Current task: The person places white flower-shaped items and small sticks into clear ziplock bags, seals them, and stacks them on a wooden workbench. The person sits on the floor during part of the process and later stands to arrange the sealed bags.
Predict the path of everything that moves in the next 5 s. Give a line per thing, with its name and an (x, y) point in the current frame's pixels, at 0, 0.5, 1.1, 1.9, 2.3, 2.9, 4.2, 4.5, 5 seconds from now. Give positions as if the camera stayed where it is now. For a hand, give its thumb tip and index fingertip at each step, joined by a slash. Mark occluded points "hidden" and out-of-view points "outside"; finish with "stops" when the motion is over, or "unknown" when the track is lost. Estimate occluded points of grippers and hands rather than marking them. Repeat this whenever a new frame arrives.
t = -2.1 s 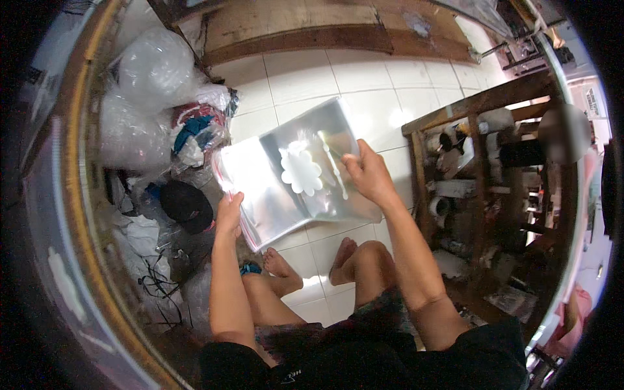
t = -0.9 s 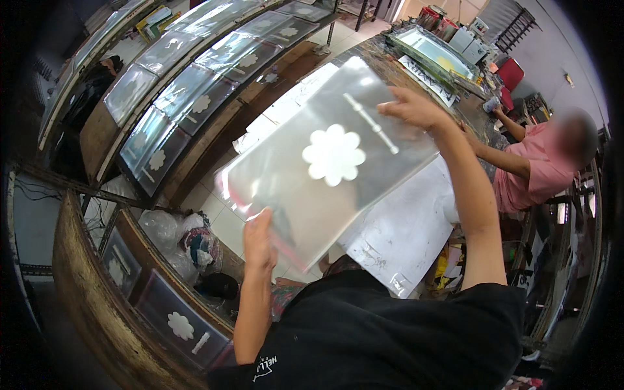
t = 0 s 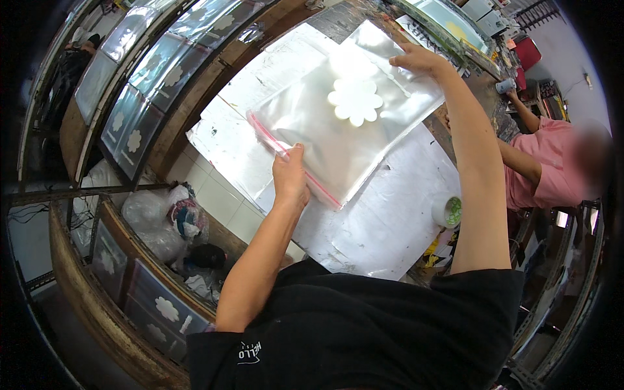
stack of clear flower-print bags: (346, 115) (340, 118) (343, 117) (326, 136) (312, 160) (312, 160) hidden hidden hidden
second stack of clear flower-print bags: (164, 307) (164, 307) (164, 307) (164, 307) (164, 307) (164, 307) hidden hidden (154, 271)
left hand: (299, 144)/(298, 143) (299, 149)/(296, 148) (300, 150)/(292, 149) (310, 155)/(277, 139) (293, 177)/(274, 166) (226, 306)/(223, 304) (210, 307)/(207, 310) (207, 304)/(206, 309) (201, 305)/(200, 308)
right hand: (391, 61)/(391, 51) (383, 73)/(384, 61) (383, 72)/(392, 67) (389, 71)/(396, 64) (394, 47)/(401, 41) (147, 220)/(143, 213) (182, 295)/(183, 297) (179, 291)/(179, 292) (186, 286)/(185, 289)

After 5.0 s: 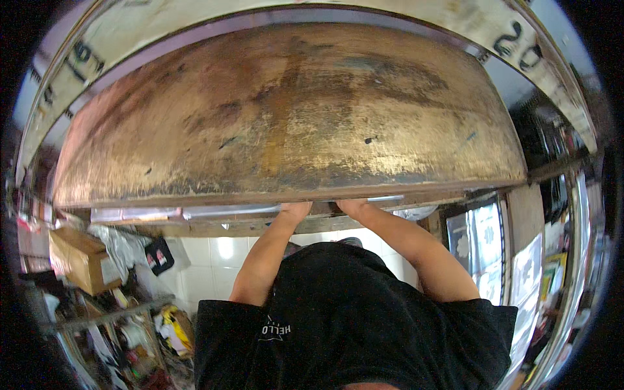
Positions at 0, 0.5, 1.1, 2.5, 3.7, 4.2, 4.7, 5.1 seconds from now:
second stack of clear flower-print bags: (382, 200) (367, 199) (348, 197) (262, 199) (235, 201) (239, 199) (246, 199) (244, 202)
left hand: (313, 197)/(311, 187) (312, 200)/(300, 195) (328, 190)/(320, 187) (226, 199)/(230, 194) (205, 206)/(195, 211) (207, 203)/(196, 205) (206, 194)/(206, 192) (210, 198)/(214, 194)
right hand: (339, 196)/(339, 186) (355, 188)/(351, 179) (362, 207)/(357, 196) (322, 163)/(321, 156) (284, 152)/(285, 148) (282, 154)/(282, 151) (282, 156)/(282, 155) (283, 163)/(283, 163)

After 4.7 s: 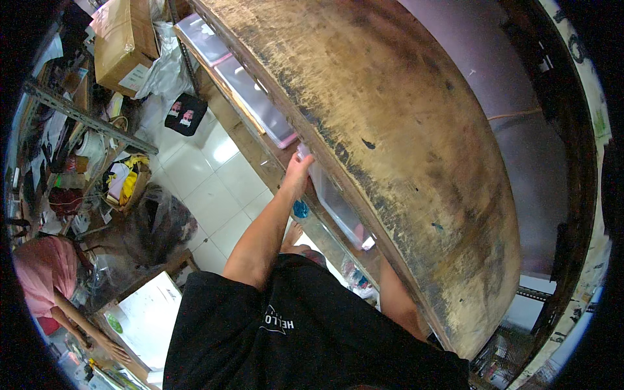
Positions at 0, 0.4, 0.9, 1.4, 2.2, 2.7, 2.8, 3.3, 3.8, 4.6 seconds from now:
second stack of clear flower-print bags: (336, 203) (333, 203) (324, 216) (307, 193) (268, 106) (264, 103) (263, 104) (268, 105) (273, 105) (273, 109)
left hand: (311, 158)/(308, 151) (310, 165)/(314, 163) (297, 199)/(303, 198) (265, 169)/(275, 167) (246, 74)/(251, 79) (234, 78)/(223, 79) (232, 79)/(219, 80) (239, 80)/(230, 89) (244, 79)/(232, 83) (254, 76)/(249, 76)
right hand: (386, 204)/(385, 201) (381, 209)/(379, 206) (368, 244)/(363, 243) (371, 223)/(366, 224) (326, 127)/(322, 130) (323, 126)/(319, 129) (322, 125)/(318, 128) (324, 126)/(319, 130) (324, 125)/(319, 130) (322, 130)/(316, 135)

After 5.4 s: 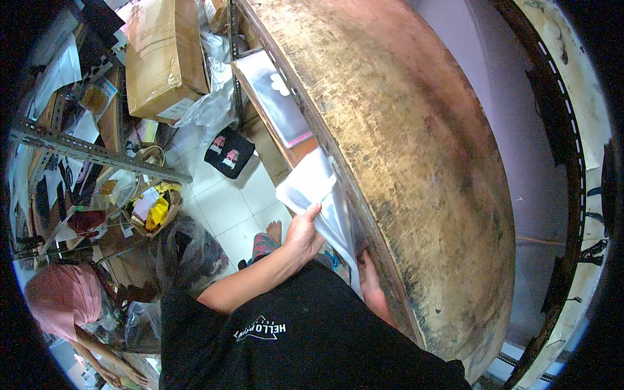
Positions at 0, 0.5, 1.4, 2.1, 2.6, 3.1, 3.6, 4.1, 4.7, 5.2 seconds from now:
second stack of clear flower-print bags: (324, 210) (308, 208) (286, 102) (285, 102) (285, 100) (287, 107) (288, 110) (288, 113) (278, 108) (272, 114)
left hand: (318, 203)/(325, 198) (299, 206)/(312, 201) (263, 66)/(271, 68) (246, 68)/(239, 68) (255, 65)/(249, 54) (256, 74)/(254, 66) (259, 78)/(258, 69) (271, 76)/(268, 76) (250, 74)/(252, 78) (235, 91)/(240, 98)
right hand: (366, 252)/(357, 255) (354, 258)/(345, 255) (342, 136)/(342, 137) (337, 134)/(336, 136) (338, 134)/(337, 136) (339, 135)/(337, 138) (341, 134)/(338, 137) (342, 133)/(338, 137) (350, 148)/(345, 150) (344, 147)/(339, 150)

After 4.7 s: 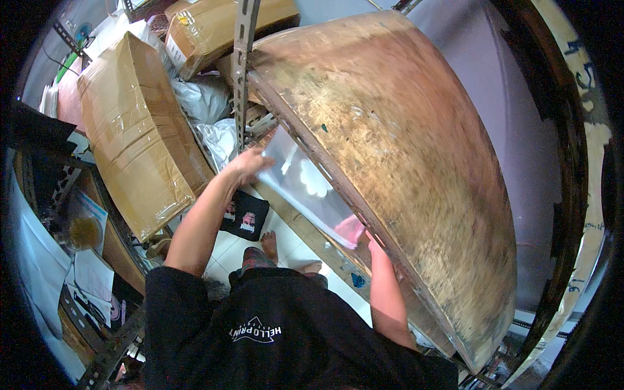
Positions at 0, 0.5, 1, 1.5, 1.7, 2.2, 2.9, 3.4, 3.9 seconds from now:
second stack of clear flower-print bags: (310, 188) (305, 195) (306, 197) (283, 231) (262, 250) (312, 285) (384, 355) (445, 375) (472, 355)
left hand: (275, 162)/(274, 160) (263, 187)/(266, 186) (265, 192)/(267, 194) (267, 236)/(272, 232) (244, 267)/(249, 257) (284, 303)/(292, 285) (398, 382)/(390, 378) (460, 368)/(458, 365) (481, 342)/(479, 334)
right hand: (384, 211)/(376, 209) (379, 211)/(371, 210) (377, 207)/(368, 206) (333, 235)/(326, 237) (315, 254)/(299, 255) (341, 299)/(328, 289) (366, 365)/(364, 356) outside (464, 377)/(466, 373)

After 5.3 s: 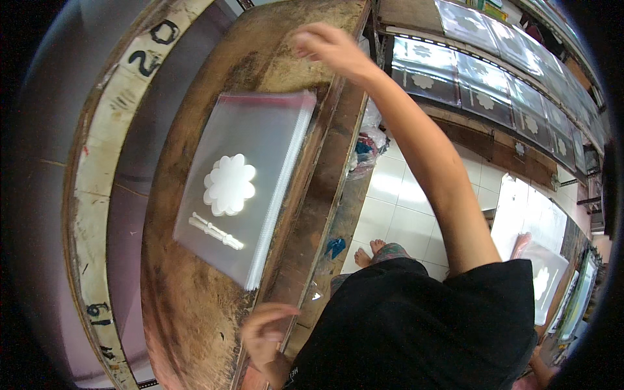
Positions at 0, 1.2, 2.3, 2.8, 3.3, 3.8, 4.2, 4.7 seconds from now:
clear flower-print bag: hidden hidden (238, 166) (237, 163) (230, 169) (247, 188) (229, 201) (204, 242)
left hand: (277, 327)/(278, 307) (248, 201)/(240, 195) (246, 189)/(236, 185) (235, 187)/(230, 183) (207, 188)/(204, 189) (221, 192)/(218, 190) (207, 214)/(199, 210) (189, 268)/(186, 263)
right hand: (298, 44)/(298, 43) (262, 157)/(259, 154) (253, 155)/(247, 157) (253, 164)/(243, 162) (244, 151)/(240, 146) (275, 175)/(262, 171) (263, 167)/(250, 170) (220, 215)/(212, 214)

